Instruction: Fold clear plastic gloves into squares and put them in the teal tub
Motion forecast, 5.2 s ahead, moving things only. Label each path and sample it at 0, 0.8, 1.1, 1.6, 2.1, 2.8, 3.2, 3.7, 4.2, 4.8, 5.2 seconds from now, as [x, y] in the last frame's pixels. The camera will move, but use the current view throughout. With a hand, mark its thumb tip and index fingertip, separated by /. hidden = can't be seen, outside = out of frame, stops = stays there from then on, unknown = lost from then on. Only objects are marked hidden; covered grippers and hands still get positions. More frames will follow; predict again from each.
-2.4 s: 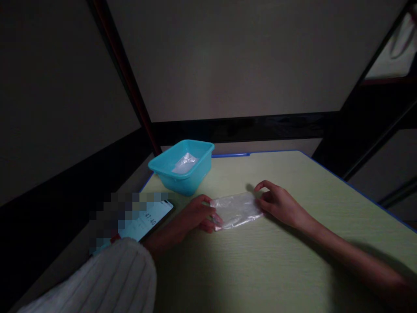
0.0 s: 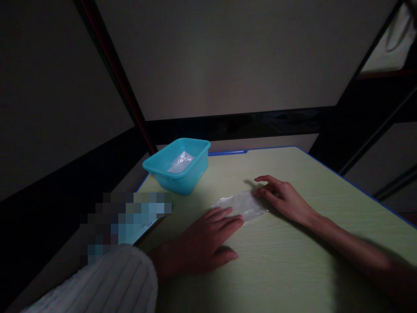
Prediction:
clear plastic glove: [240, 208] [233, 208] [228, 203] [225, 202] [225, 201] [224, 202] [224, 202] [223, 202] [224, 202] [225, 202] [226, 205]
left hand: [237, 259]/[246, 224] [222, 234]/[231, 226] [218, 221]/[225, 213] [240, 259]/[243, 218] [239, 260]/[243, 219] [239, 264]/[243, 224] [239, 263]/[245, 227] unknown
right hand: [261, 190]/[253, 183] [262, 205]/[250, 205] [265, 217]/[253, 221] [262, 225]/[247, 223] [260, 222]/[243, 214] [259, 217]/[244, 211] [257, 213]/[244, 205] [257, 232]/[240, 217] [257, 213]/[245, 201] [254, 220]/[242, 208] [255, 220]/[243, 208]

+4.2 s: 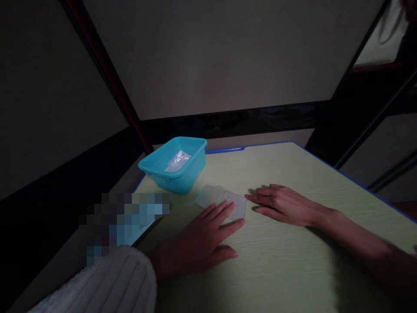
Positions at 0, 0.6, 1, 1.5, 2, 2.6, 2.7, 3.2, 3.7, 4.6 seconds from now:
clear plastic glove: [222, 200] [223, 200] [224, 203] [227, 202] [227, 202] [226, 201] [226, 200] [222, 199] [221, 197] [239, 219]
left hand: [238, 258]/[244, 223] [238, 247]/[239, 209] [220, 222]/[214, 197] [227, 236]/[232, 207] [227, 239]/[233, 210] [226, 235]/[233, 208] [226, 233]/[232, 206] [227, 216]/[234, 207] [226, 213]/[234, 208] [234, 225]/[249, 217]
right hand: [255, 209]/[244, 198] [253, 217]/[240, 205] [253, 217]/[242, 205] [245, 227]/[249, 230] [244, 226]/[251, 230] [242, 219]/[248, 225] [242, 217]/[247, 222] [242, 214]/[243, 218] [238, 218]/[238, 214] [252, 221]/[245, 225]

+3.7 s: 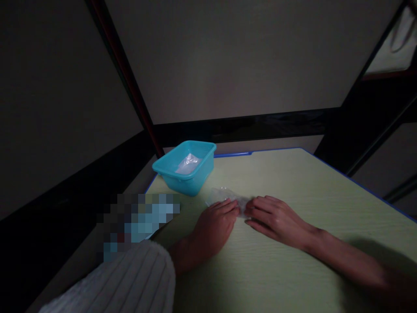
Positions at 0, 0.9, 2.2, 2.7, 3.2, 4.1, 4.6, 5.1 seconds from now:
clear plastic glove: [229, 200] [249, 222] [268, 245] [264, 244] [261, 242] [258, 233] stops
left hand: [235, 216]/[242, 211] [243, 228]/[258, 221] [276, 294]/outside [256, 255]/[266, 226] [245, 249]/[250, 218] [244, 250]/[250, 222] [239, 234]/[244, 231] [238, 227]/[238, 238]
right hand: [248, 221]/[247, 218] [263, 224]/[255, 228] [248, 204]/[252, 210] [250, 207]/[247, 199] [259, 193]/[251, 187] [254, 217]/[257, 224] [253, 222]/[259, 225] [262, 223]/[268, 221]

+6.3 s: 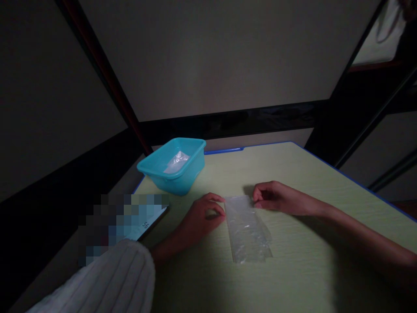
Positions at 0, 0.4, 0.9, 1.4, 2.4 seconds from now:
left hand: [221, 218]/[225, 221] [226, 220]/[226, 221] [226, 221]/[226, 222] [244, 237]/[258, 223] [248, 235]/[262, 224]
right hand: [253, 208]/[259, 207] [245, 198]/[246, 197] [245, 199]/[248, 199] [241, 196]/[248, 196] [246, 194]/[251, 194]

